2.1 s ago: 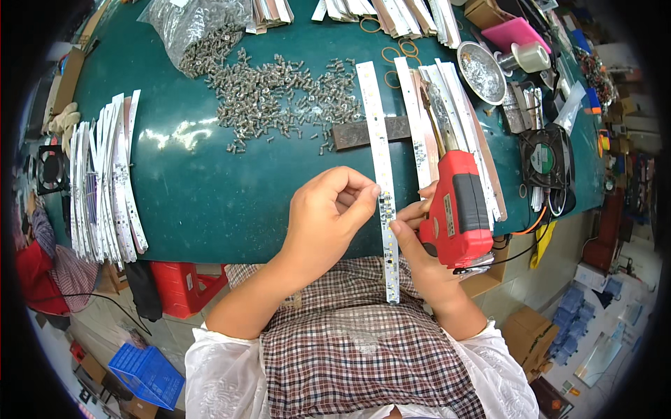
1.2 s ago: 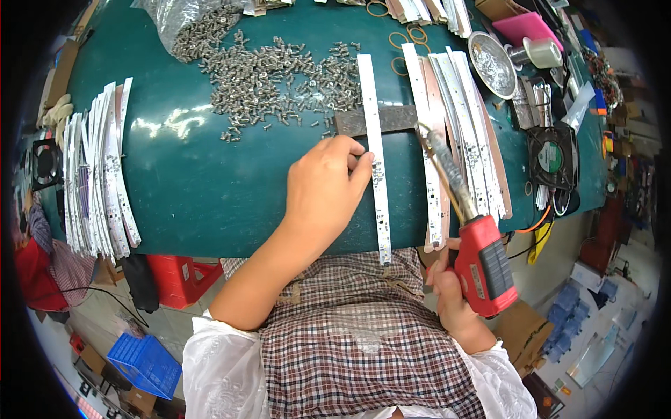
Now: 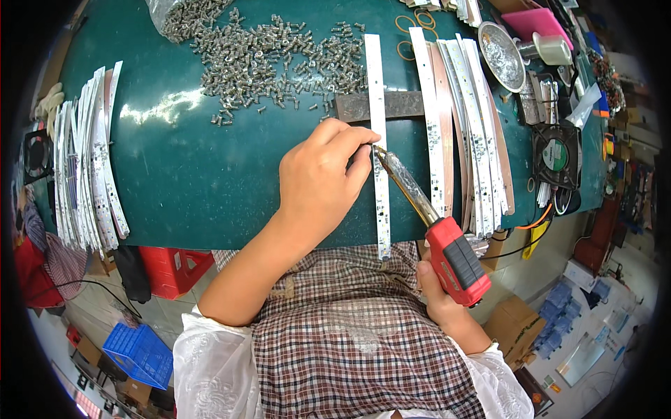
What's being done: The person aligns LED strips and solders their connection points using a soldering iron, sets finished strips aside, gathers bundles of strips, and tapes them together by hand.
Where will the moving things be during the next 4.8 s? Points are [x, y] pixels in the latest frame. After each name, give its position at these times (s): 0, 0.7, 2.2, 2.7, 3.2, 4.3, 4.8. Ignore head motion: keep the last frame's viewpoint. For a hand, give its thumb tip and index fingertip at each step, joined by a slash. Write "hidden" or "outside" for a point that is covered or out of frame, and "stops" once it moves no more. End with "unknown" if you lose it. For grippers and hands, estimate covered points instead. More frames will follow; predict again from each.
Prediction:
red soldering gun: [454, 258] [513, 247] [535, 229] [517, 228] [513, 226] [495, 218] [495, 217]
white LED strip: [379, 146] [378, 146] [394, 145] stops
white LED strip: [433, 131] [433, 131] [474, 175] [454, 177] [449, 177] [421, 174] [420, 170]
right hand: [414, 269]/[420, 258] [468, 239]/[472, 236] [459, 233]/[502, 204] [440, 243]/[480, 200] [436, 239]/[474, 196] [411, 236]/[452, 204] [410, 237]/[452, 205]

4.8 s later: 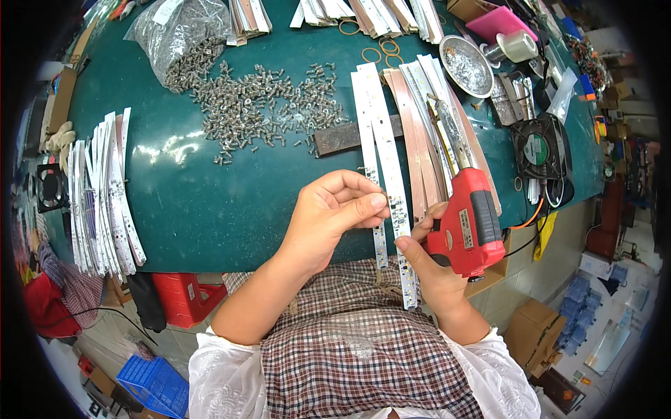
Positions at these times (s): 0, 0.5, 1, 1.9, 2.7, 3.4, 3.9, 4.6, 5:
red soldering gun: [472, 218] [455, 233] [464, 255] [433, 267] [479, 265] [432, 168] [516, 224] [457, 203] [451, 203]
white LED strip: [394, 186] [386, 190] [343, 179] [341, 176] [340, 176] [346, 178] stops
white LED strip: hidden hidden hidden hidden hidden hidden [466, 168] [376, 180] [372, 183]
left hand: [377, 195]/[375, 188] [374, 190]/[372, 179] [334, 179]/[327, 168] [331, 183]/[334, 170] [330, 182]/[334, 172] [335, 185]/[327, 164] [296, 147]/[291, 143] [341, 188]/[342, 181] [349, 191]/[353, 185]
right hand: [395, 248]/[428, 214] [384, 241]/[415, 217] [411, 255]/[426, 240] [401, 281]/[402, 268] [431, 271]/[437, 259] [421, 189]/[449, 164] [455, 226]/[480, 203] [393, 237]/[413, 201] [387, 234]/[408, 203]

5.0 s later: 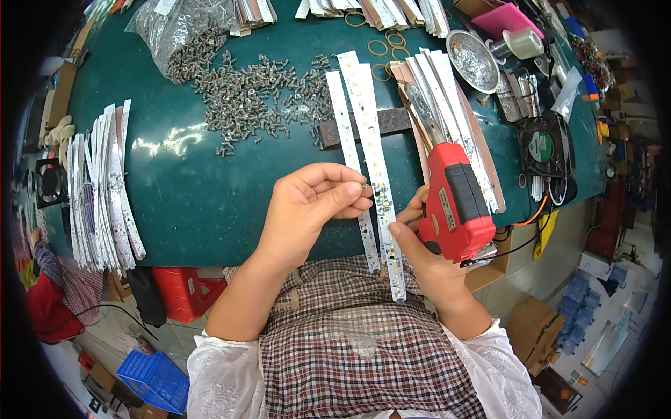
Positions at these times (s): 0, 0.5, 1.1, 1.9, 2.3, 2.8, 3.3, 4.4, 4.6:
red soldering gun: [457, 198] [457, 199] [457, 197] [456, 205] [448, 223] [446, 230] [456, 264] [420, 267] [422, 267]
white LED strip: [377, 176] [379, 177] [382, 175] [377, 175] [376, 178] [336, 169] [336, 174] stops
left hand: [354, 184]/[358, 178] [363, 188]/[358, 175] [364, 193]/[364, 178] [360, 187]/[354, 177] [362, 189]/[355, 174] [331, 174]/[328, 160] [322, 176]/[322, 162] [321, 176]/[326, 164] unknown
right hand: [392, 228]/[414, 197] [390, 228]/[414, 198] [387, 228]/[414, 198] [385, 232]/[408, 199] [383, 237]/[406, 209] [387, 239]/[408, 216] [412, 276]/[417, 257] [396, 269]/[405, 263] [395, 269]/[404, 261]

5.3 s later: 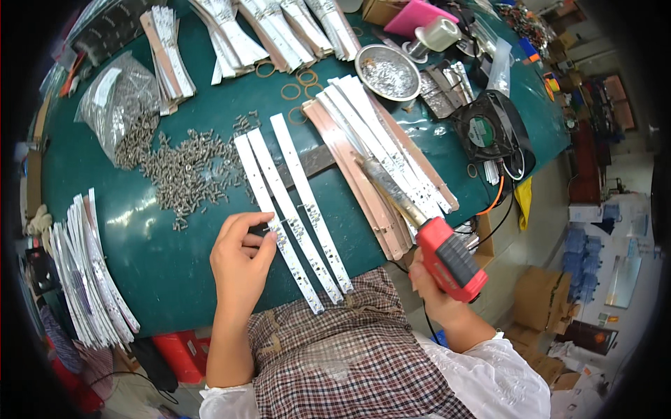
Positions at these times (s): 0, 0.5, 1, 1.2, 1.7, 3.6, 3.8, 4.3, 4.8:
red soldering gun: [449, 257] [514, 231] [532, 244] [531, 239] [526, 242] [442, 221] [445, 222] [383, 192] [379, 176]
white LED strip: [291, 218] [291, 218] [291, 218] [291, 218] [291, 218] [291, 218] [291, 218] [300, 214] [312, 210]
white LED strip: [275, 225] [276, 221] [276, 221] [276, 221] [276, 221] [273, 227] [279, 223] [296, 220] [309, 215]
roll of clear tape: [438, 34] [438, 34] [441, 33] [438, 33] [431, 40] [104, 273] stops
left hand: [270, 234]/[268, 220] [256, 195]/[249, 177] [429, 56]/[446, 29] [429, 55]/[436, 30] [418, 59]/[419, 33] [305, 252]/[278, 250] [292, 241]/[272, 247] [304, 239]/[285, 247] [320, 233]/[296, 240]
right hand: [408, 268]/[413, 250] [478, 230]/[482, 224] [509, 237]/[507, 236] [508, 232]/[506, 231] [504, 237]/[501, 236] [398, 242]/[406, 222] [397, 243]/[409, 219] [381, 211]/[397, 183] [378, 200]/[396, 171]

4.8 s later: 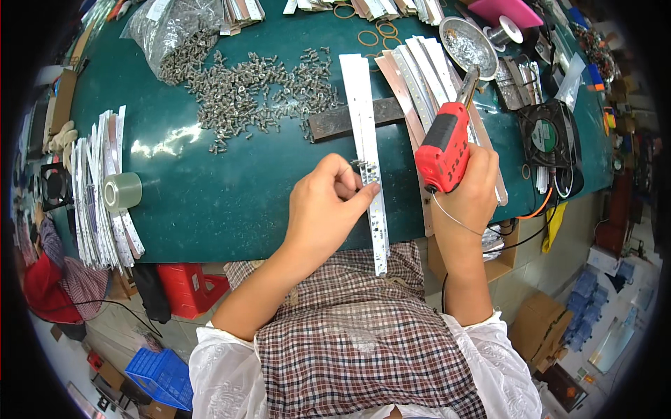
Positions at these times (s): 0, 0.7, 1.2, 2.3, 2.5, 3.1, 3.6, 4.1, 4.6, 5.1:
red soldering gun: [443, 146] [555, 220] [549, 225] [525, 221] [526, 221] [502, 215] [478, 212] [445, 197] stops
white LED strip: [373, 155] [348, 148] [153, 185] [145, 186] stops
white LED strip: [368, 161] [345, 148] [148, 187] [141, 187] stops
white LED strip: [365, 166] [340, 149] [144, 188] [139, 188] stops
white LED strip: hidden [510, 144] [494, 142] [462, 142] [463, 143] [427, 161] [395, 169] [357, 166] [359, 166] [364, 166]
pile of small metal components: [260, 94] [260, 94] [260, 94] [284, 84] [296, 80] [284, 91] stops
left hand: [368, 189]/[342, 190] [348, 179]/[320, 185] [155, 191]/[139, 200] [278, 71]/[253, 55] [298, 71]/[269, 51] [249, 176]/[240, 166] [261, 188]/[253, 184] [339, 192]/[343, 182] [346, 190]/[344, 178] [350, 188]/[350, 172]
right hand: [436, 170]/[463, 146] [495, 212]/[532, 191] [485, 218]/[521, 197] [463, 224]/[493, 202] [463, 226]/[492, 203] [438, 235]/[464, 201] [419, 236]/[439, 203] [384, 223]/[403, 195] [384, 224]/[403, 197] [382, 224]/[398, 200]

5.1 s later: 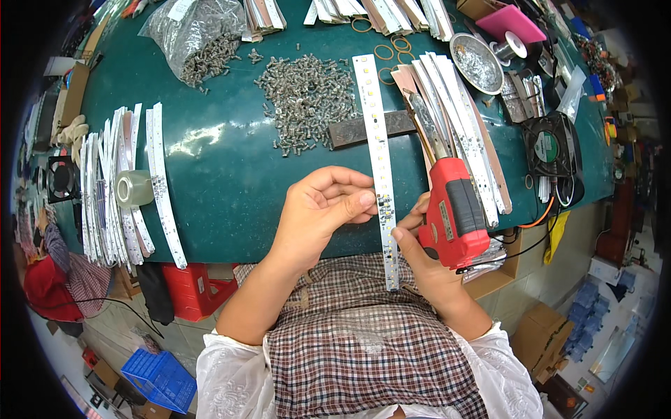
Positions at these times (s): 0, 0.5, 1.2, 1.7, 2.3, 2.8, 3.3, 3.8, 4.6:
red soldering gun: [455, 208] [451, 217] [448, 219] [470, 270] [525, 258] [489, 231] [389, 173] [460, 191] [463, 202]
white LED strip: [382, 174] [379, 171] [374, 172] [373, 169] [373, 169] [373, 169] [373, 161] [376, 174] [377, 176]
left hand: [368, 194]/[367, 180] [370, 190]/[369, 179] [366, 170]/[360, 169] [358, 179]/[355, 161] [401, 166]/[412, 159] [380, 147]/[381, 140] [340, 182]/[340, 175] [357, 187]/[357, 179] [364, 188]/[362, 179]
right hand: [395, 229]/[411, 207] [394, 232]/[414, 206] [407, 228]/[428, 207] [428, 280]/[440, 258] [484, 254]/[496, 235] [438, 235]/[460, 213] [380, 195]/[406, 166] [383, 221]/[415, 187] [383, 227]/[417, 193]

